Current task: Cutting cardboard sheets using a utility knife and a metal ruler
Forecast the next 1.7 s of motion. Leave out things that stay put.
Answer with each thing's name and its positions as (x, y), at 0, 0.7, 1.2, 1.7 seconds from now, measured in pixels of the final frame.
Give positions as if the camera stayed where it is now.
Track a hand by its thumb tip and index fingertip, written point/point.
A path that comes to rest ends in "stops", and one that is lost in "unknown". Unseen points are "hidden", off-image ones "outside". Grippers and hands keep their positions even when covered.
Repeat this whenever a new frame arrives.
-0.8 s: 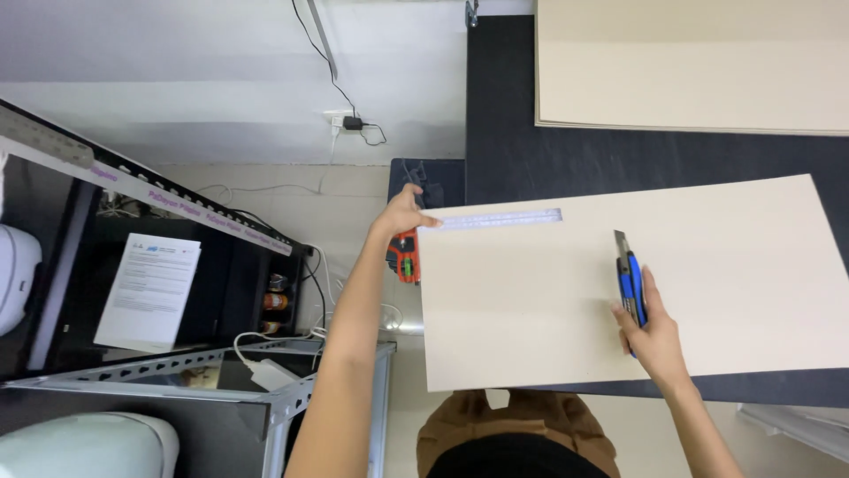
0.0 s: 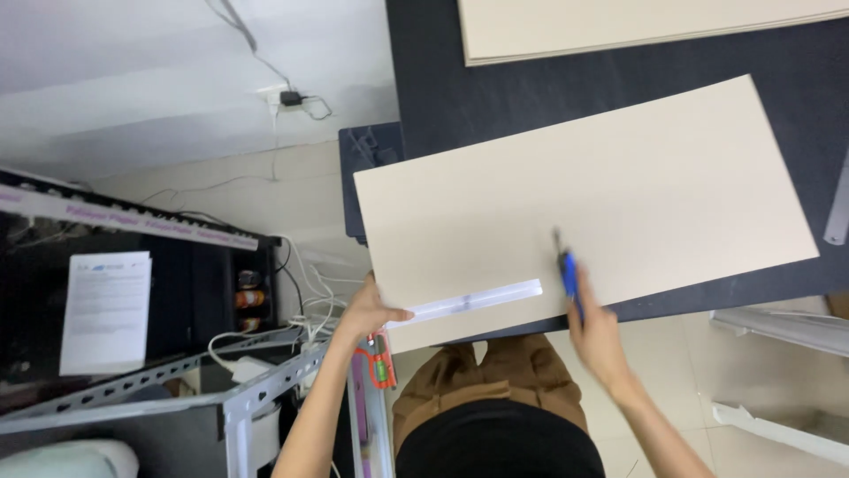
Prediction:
large beige cardboard sheet: (584, 219) (584, 219) (555, 218) outside
blue utility knife: (568, 272) (629, 319) (825, 161) outside
right hand: (570, 307)/(581, 264) (643, 348)/(627, 314) (769, 192)/(809, 183) outside

